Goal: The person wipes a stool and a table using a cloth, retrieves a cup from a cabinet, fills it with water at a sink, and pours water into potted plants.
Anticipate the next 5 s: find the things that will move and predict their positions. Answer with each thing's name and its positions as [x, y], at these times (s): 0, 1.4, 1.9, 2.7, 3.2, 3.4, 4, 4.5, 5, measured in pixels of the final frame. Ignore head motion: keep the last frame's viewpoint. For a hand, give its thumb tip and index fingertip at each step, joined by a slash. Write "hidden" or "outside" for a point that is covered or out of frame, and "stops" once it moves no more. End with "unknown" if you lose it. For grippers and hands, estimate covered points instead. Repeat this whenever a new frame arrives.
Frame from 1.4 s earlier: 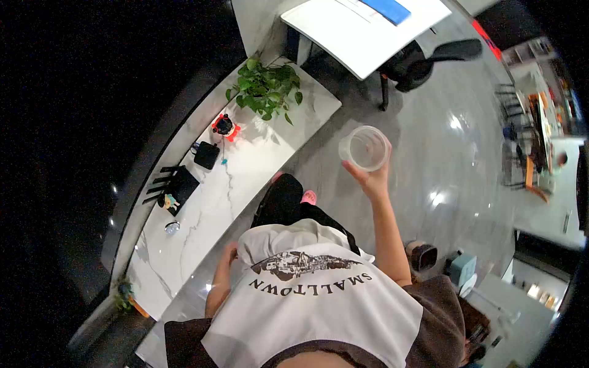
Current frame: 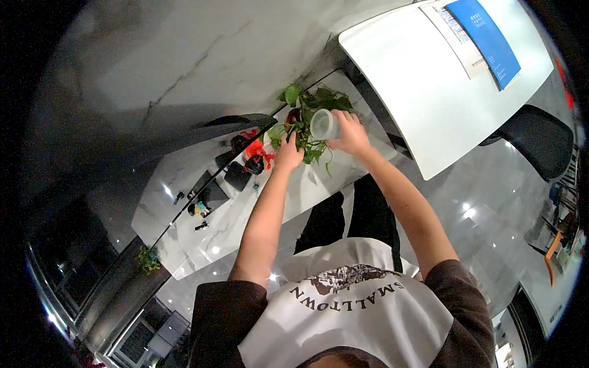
clear plastic cup: [325, 125] [308, 116] [302, 116] [293, 127] [351, 168] [370, 200] [334, 219] [258, 314] [214, 324]
right hand: [329, 142]/[334, 111] [322, 127]/[308, 102] [316, 117]/[300, 102] [302, 122]/[285, 123] [349, 185]/[363, 157] [362, 213]/[376, 187] [331, 238]/[333, 208] [267, 321]/[252, 307] [222, 328]/[209, 320]

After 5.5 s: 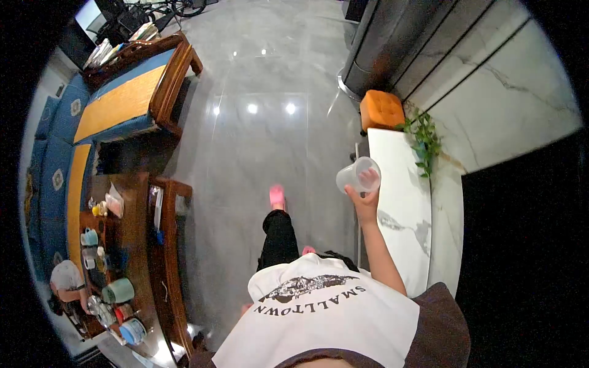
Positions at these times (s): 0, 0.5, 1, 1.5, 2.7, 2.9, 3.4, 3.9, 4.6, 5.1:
clear plastic cup: [359, 177] [333, 51] [332, 3] outside outside outside outside outside stops
left hand: [251, 302]/[252, 302] [213, 125]/[215, 127] [256, 77]/[255, 81] [265, 28]/[263, 30] outside outside outside outside outside outside
right hand: [346, 192]/[369, 173] [323, 66]/[343, 57] [323, 5]/[337, 3] outside outside outside outside outside stops

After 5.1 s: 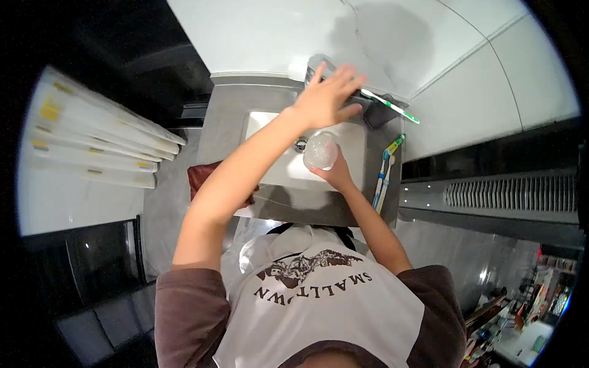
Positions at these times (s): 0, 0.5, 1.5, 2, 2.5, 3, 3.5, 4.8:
clear plastic cup: [320, 152] [354, 183] [470, 315] [497, 317] [519, 296] [536, 274] [540, 262] [548, 216]
dark red-brown cloth: [208, 178] [232, 187] [415, 254] [482, 262] [474, 230] [503, 226] [519, 223] [532, 224]
left hand: [355, 106]/[359, 75] [230, 184]/[215, 170] [429, 256]/[420, 247] [484, 260]/[486, 256] [481, 233]/[477, 228] [501, 228]/[497, 224] [521, 224]/[520, 221] [535, 223]/[534, 221]
right hand: [312, 170]/[327, 143] [341, 198]/[361, 171] [462, 314]/[474, 313] [496, 312]/[498, 318] [518, 292]/[519, 297] [536, 270]/[535, 275] [540, 259]/[540, 263] [547, 218]/[549, 215]

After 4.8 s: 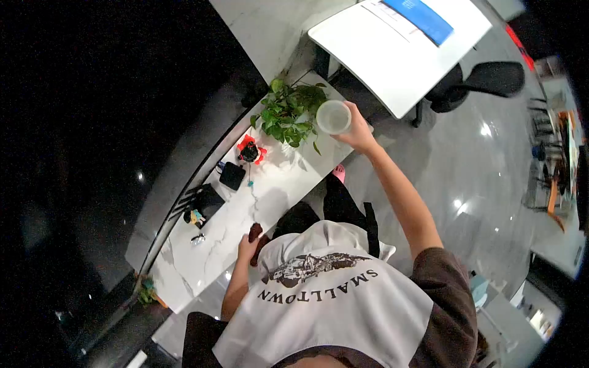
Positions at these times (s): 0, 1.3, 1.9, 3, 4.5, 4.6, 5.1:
clear plastic cup: [334, 118] [295, 105] [294, 105] [371, 71] hidden hidden hidden
dark red-brown cloth: [258, 241] [271, 237] [271, 237] [274, 232] [286, 154] [288, 150] [300, 132]
left hand: [258, 238]/[251, 237] [271, 241]/[269, 244] [271, 240]/[269, 244] [277, 238]/[272, 240] [300, 143]/[295, 137] [304, 142]/[299, 135] [316, 128]/[306, 121]
right hand: [332, 135]/[342, 104] [305, 114]/[296, 95] [303, 116]/[296, 95] [356, 77]/[377, 65] [309, 137]/[311, 122] [308, 136]/[310, 124] [301, 143]/[303, 137]

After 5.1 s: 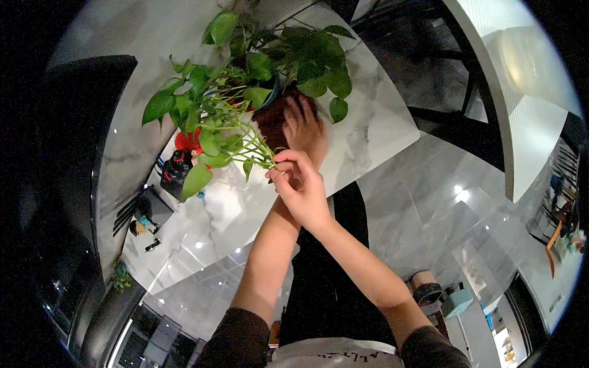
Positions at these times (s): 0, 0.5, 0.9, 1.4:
dark red-brown cloth: [283, 120] [292, 110] [301, 109] [303, 118]
left hand: [317, 115]/[298, 99] [326, 100]/[316, 80] [332, 130]/[331, 108] [312, 137]/[311, 122]
right hand: [274, 173]/[279, 159] [284, 164]/[289, 146] [294, 158]/[295, 143] [326, 123]/[324, 119]

